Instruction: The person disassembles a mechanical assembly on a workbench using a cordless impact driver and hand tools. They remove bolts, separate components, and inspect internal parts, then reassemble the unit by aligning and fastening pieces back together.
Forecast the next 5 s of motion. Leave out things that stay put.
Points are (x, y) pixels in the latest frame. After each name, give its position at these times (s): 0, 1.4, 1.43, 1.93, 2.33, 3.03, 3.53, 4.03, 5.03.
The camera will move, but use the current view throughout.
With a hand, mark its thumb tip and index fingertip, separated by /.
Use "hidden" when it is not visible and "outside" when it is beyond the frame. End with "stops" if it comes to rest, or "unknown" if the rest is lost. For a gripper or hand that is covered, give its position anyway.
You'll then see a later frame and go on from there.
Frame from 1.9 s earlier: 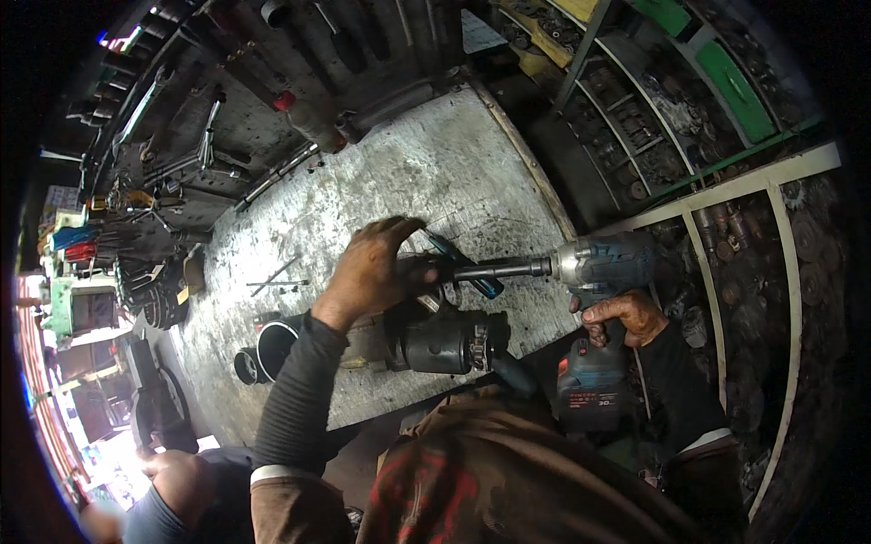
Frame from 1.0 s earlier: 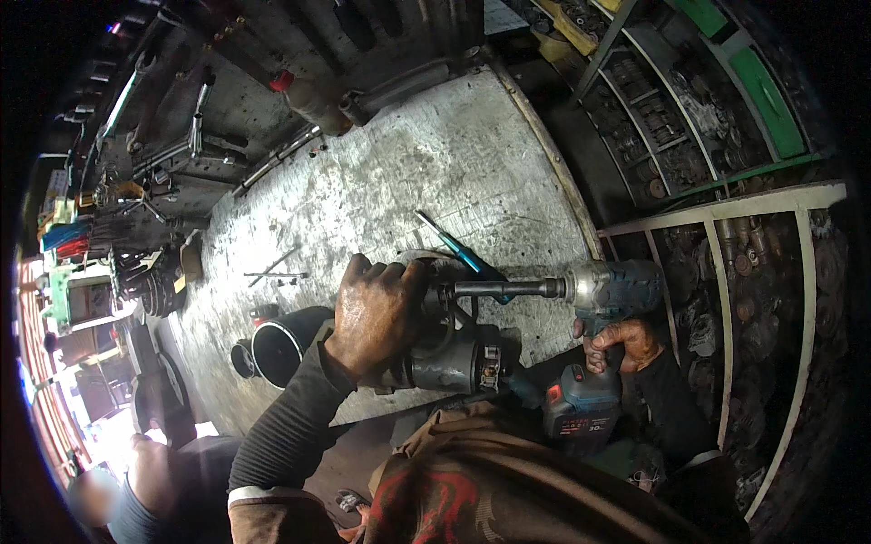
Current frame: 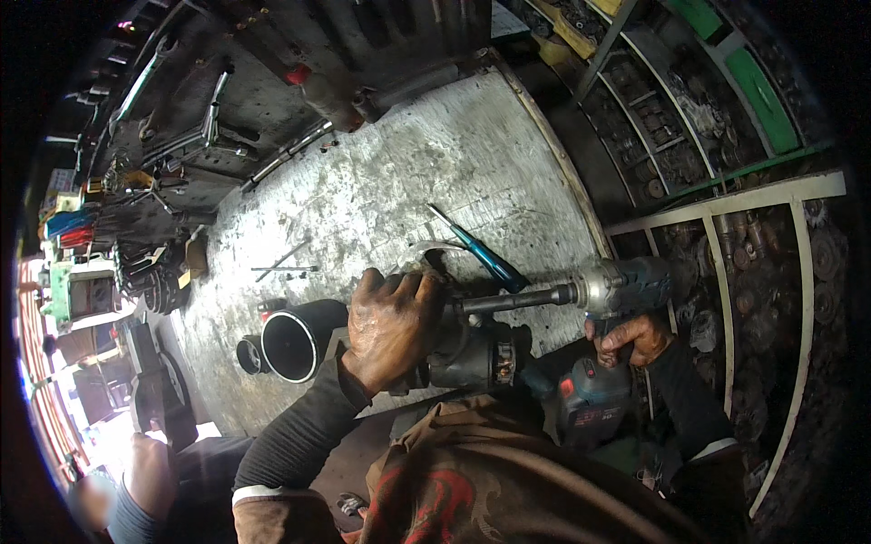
cordless impact driver: (612, 310) (665, 205) (660, 201) (541, 106) (478, 76) (493, 73) stops
starter motor gear housing with solenoid: (415, 351) (398, 325) (398, 325) (398, 325) (398, 325) (415, 324) (414, 316) (380, 319) (244, 353)
cylindrical motor casing with brush holder: (474, 360) (474, 360) (474, 360) (474, 360) (474, 360) (474, 360) (467, 349) (502, 342) (477, 320)
motor armature: hidden hidden hidden hidden hidden hidden hidden (447, 321) (445, 303)
left hand: (440, 314)/(431, 286) (444, 267)/(446, 222) (428, 244)/(434, 207) (254, 191)/(266, 171) (298, 257)/(296, 249) (446, 285)/(448, 249) (442, 278)/(434, 229) (373, 293)/(336, 250) (207, 352)/(170, 356)
right hand: (607, 344)/(589, 330) (647, 265)/(626, 223) (638, 259)/(617, 216) (531, 152)/(522, 117) (491, 101)/(473, 72) (505, 368)/(520, 283) (473, 375)/(487, 309) (525, 367)/(543, 278) (530, 340)/(509, 269)

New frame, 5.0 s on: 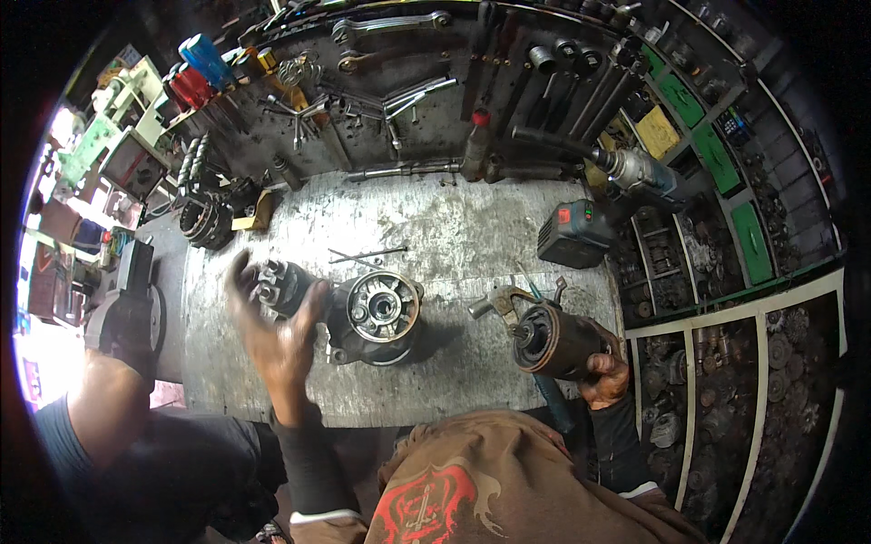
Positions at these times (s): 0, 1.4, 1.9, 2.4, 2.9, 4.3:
cylindrical motor casing with brush holder: (561, 344) (512, 257) (493, 245) (493, 245) (477, 231) (561, 344)
motor armature: (525, 333) (460, 364) (465, 359) stops
left hand: (310, 289)/(255, 271) (441, 390)/(438, 384) (443, 406)/(427, 386) (490, 305)/(455, 269) (494, 250)/(463, 226) (497, 341)/(561, 360)
right hand: (595, 363)/(578, 319) (515, 282)/(527, 225) (507, 269)/(505, 200) (523, 357)/(530, 333) (521, 360)/(533, 329) (544, 389)/(566, 312)

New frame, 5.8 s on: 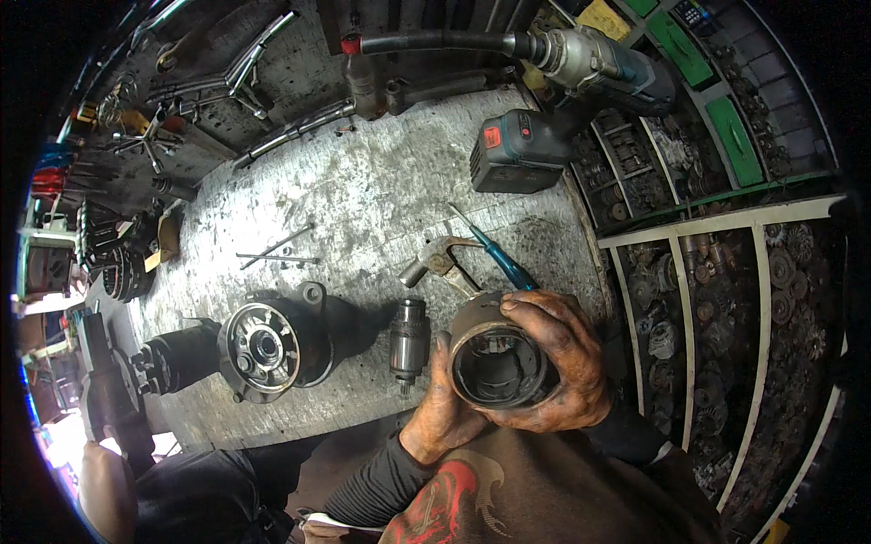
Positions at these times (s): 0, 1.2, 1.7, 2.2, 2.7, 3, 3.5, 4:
cylindrical motor casing with brush holder: (498, 356) (477, 305) (404, 195) stops
motor armature: (408, 341) (408, 341) (408, 341) (410, 329) (433, 356) stops
left hand: (432, 332)/(507, 327) (414, 292)/(473, 269) (416, 215)/(367, 190) (428, 343)/(392, 315) (450, 359)/(418, 323) (450, 362)/(416, 322) (436, 382)/(396, 346) (436, 380)/(400, 345)
right hand: (489, 404)/(507, 309) (488, 352)/(498, 266) (511, 354)/(524, 297) (471, 361)/(473, 314) (440, 379)/(439, 321) (440, 375)/(437, 326) (441, 376)/(439, 325) (449, 383)/(443, 336)

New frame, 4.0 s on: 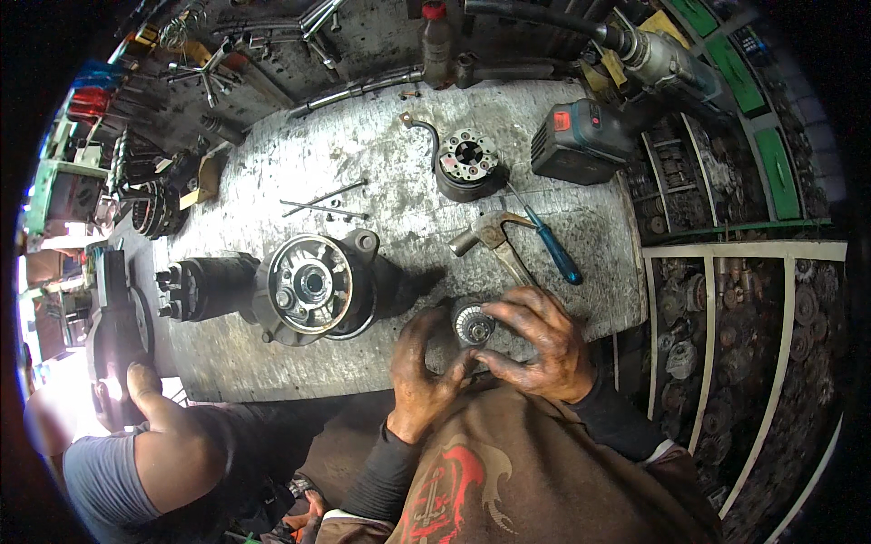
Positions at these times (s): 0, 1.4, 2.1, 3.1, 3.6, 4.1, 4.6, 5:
motor armature: (475, 326) (444, 348) (338, 410) (287, 355) (276, 366) stops
left hand: (471, 353)/(442, 312) (466, 372)/(443, 322) (368, 427)/(351, 389) (310, 367)/(267, 346) (247, 365)/(236, 347) (263, 350)/(251, 338) (275, 372)/(270, 360) (273, 370)/(268, 358)
right hand: (487, 356)/(491, 306) (472, 357)/(476, 304) (433, 368)/(434, 330) (448, 357)/(459, 326) (483, 345)/(497, 320) (449, 364)/(457, 336) (378, 385)/(372, 360) (412, 368)/(416, 343)

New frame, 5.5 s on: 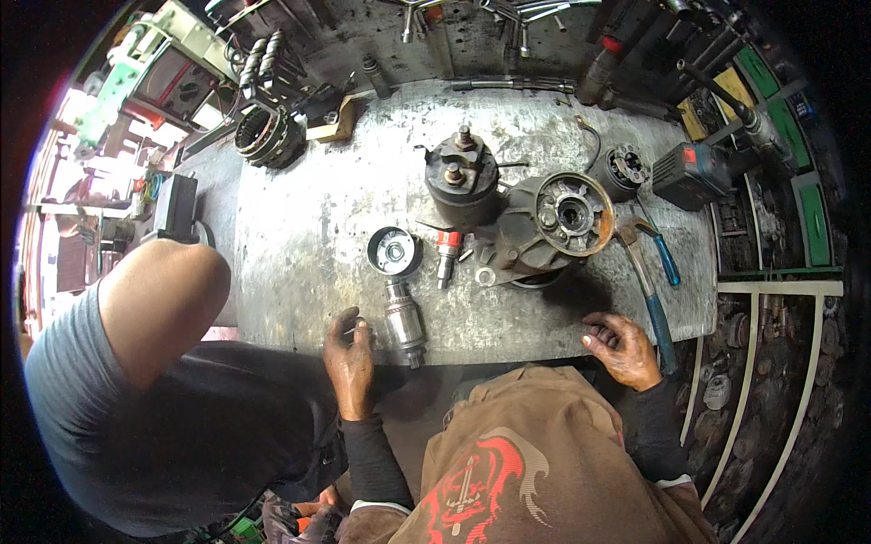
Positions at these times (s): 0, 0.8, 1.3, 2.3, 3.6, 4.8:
starter motor gear housing with solenoid: (517, 218) (517, 218) (517, 218) (516, 220) (518, 256) (506, 206)
left hand: (361, 326)/(354, 313) (429, 304)/(418, 289) (447, 323)/(431, 311) (494, 230)/(442, 161) (442, 243)/(467, 249) (417, 211)/(413, 208)
right hand: (587, 341)/(587, 326) (630, 246)/(650, 217) (595, 195)/(630, 144) (567, 291)/(595, 204) (590, 217)/(559, 190) (588, 204)/(570, 183)

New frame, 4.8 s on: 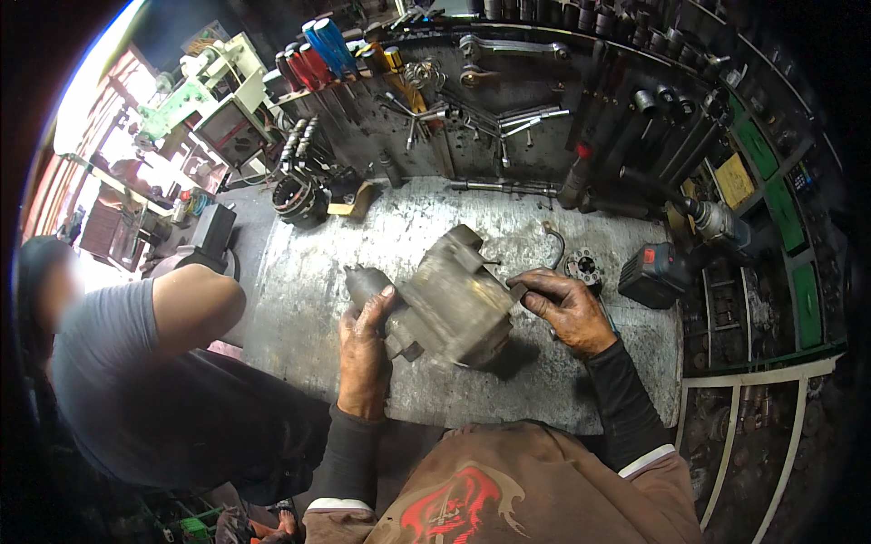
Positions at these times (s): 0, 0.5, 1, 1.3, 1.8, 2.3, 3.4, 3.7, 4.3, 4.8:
starter motor gear housing with solenoid: (446, 299) (457, 323) stops
motor armature: (377, 367) (377, 367) (377, 367) (370, 371) (403, 253) (469, 232) stops
left hand: (381, 293)/(387, 290) (436, 346)/(391, 299) (369, 369)/(342, 360) (389, 381)/(363, 380) (412, 269)/(403, 269) (461, 237)/(438, 225) (383, 374)/(376, 361) (378, 354)/(373, 342) (389, 341)/(386, 332) (384, 327)/(383, 318)
right hand: (521, 303)/(514, 284) (545, 334)/(541, 315) (596, 351)/(594, 338) (584, 360)/(583, 347) (578, 372)/(577, 360) (592, 394)/(596, 384) (553, 386)/(563, 354) (551, 398)/(564, 372) (558, 402)/(578, 383) (560, 405)/(578, 388)

